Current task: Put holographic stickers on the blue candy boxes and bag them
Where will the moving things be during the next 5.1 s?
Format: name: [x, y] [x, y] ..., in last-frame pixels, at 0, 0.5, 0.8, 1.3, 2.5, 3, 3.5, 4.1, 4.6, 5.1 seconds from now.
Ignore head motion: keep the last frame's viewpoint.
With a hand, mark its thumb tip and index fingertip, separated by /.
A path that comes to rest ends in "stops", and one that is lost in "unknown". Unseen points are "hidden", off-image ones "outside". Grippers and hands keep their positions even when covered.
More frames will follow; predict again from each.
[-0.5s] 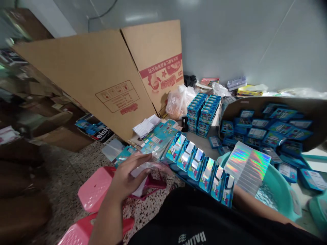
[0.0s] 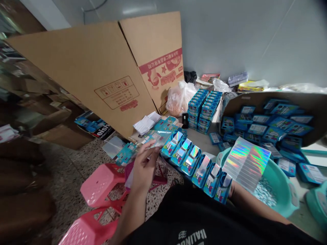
tray of blue candy boxes: hidden [189, 179] [185, 183] [186, 186] [195, 175] [202, 181] [204, 183] [216, 186] [215, 194] [208, 188]
clear plastic bag: [152, 144] [141, 139] [138, 142] [143, 143] hidden [179, 109] [178, 111] [197, 124] [207, 140] [215, 154]
left hand: [158, 148]/[161, 146] [158, 153]/[158, 148] [152, 150]/[153, 151] [153, 168]/[159, 159] unknown

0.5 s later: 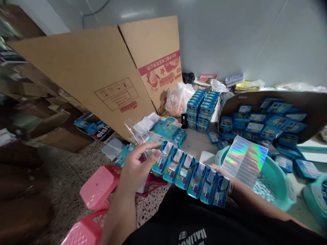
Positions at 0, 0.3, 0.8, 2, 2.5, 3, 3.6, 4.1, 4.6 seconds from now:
tray of blue candy boxes: [189, 175] [185, 179] [186, 183] [195, 171] [202, 176] [204, 179] [215, 181] [214, 189] [207, 183]
clear plastic bag: [142, 137] [139, 140] [145, 141] hidden [178, 108] [177, 110] [196, 121] [205, 138] [213, 151]
left hand: [159, 150]/[159, 146] [153, 148]/[154, 148] [154, 165]/[160, 156] unknown
right hand: [205, 166]/[204, 176] [203, 169]/[193, 179] [207, 173]/[200, 183] [227, 201]/[203, 176] [237, 206]/[209, 176] [242, 212]/[210, 176] [257, 223]/[221, 179] [256, 230]/[220, 183] [229, 182]/[223, 169]

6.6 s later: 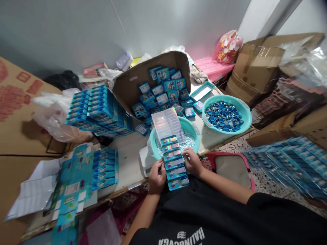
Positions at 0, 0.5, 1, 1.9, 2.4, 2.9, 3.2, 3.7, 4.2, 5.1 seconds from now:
tray of blue candy boxes: [174, 163] [174, 158] [176, 157] [176, 153] [177, 151] [177, 151] [177, 150] [177, 148] [177, 154] [175, 152]
left hand: [163, 165]/[165, 161] [167, 164]/[166, 157] [166, 160]/[167, 160] [167, 155]/[169, 152] [169, 156]/[170, 153] [167, 158]/[171, 153] [178, 177]/[168, 150] [180, 168]/[178, 154] [177, 176]/[170, 162] [176, 172]/[171, 165]
right hand: [184, 155]/[182, 157] [185, 157]/[184, 160] [184, 151]/[182, 152] [184, 143]/[182, 146] [184, 145]/[182, 149] [187, 156]/[183, 143] [187, 179]/[184, 147] unknown

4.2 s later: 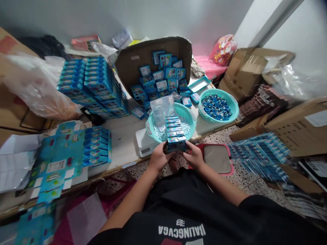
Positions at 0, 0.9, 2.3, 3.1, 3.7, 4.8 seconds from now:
tray of blue candy boxes: [175, 133] [174, 132] [170, 128] [234, 226] outside outside
clear plastic bag: [175, 130] [173, 128] [170, 124] [237, 222] outside outside
right hand: [180, 152]/[180, 141] [179, 149]/[179, 138] [171, 118]/[168, 120] [248, 232]/[233, 207] outside outside

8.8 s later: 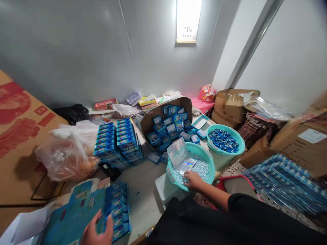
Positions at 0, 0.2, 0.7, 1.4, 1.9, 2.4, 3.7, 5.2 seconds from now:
tray of blue candy boxes: [118, 211] [118, 211] [118, 205] [118, 210] [128, 200] [137, 199] hidden [101, 238]
holographic sticker sheet: [181, 157] [181, 157] [181, 157] [181, 157] [181, 157] [180, 157] [124, 201] [122, 204]
left hand: [112, 214]/[104, 208] [126, 206]/[113, 198] [124, 206]/[101, 206] [127, 224]/[104, 225] [135, 215]/[118, 210] [131, 228]/[121, 221] unknown
right hand: [185, 184]/[183, 180] [186, 183]/[185, 181] [178, 170]/[178, 163] [178, 166]/[176, 161] [186, 153]/[187, 148] [187, 158]/[191, 155] [145, 193]/[141, 201] [125, 203]/[128, 204]

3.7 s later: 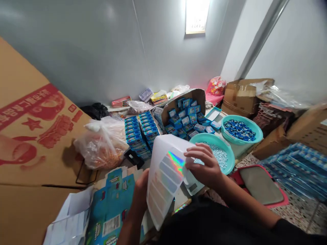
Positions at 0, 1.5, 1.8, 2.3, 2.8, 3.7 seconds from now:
holographic sticker sheet: [168, 174] [164, 178] [165, 183] [172, 191] [171, 195] [176, 178]
right hand: [188, 164]/[187, 170] [171, 174]/[172, 175] [173, 171]/[169, 175] [177, 181]/[175, 187] [175, 186]/[178, 192] [179, 163]/[177, 166]

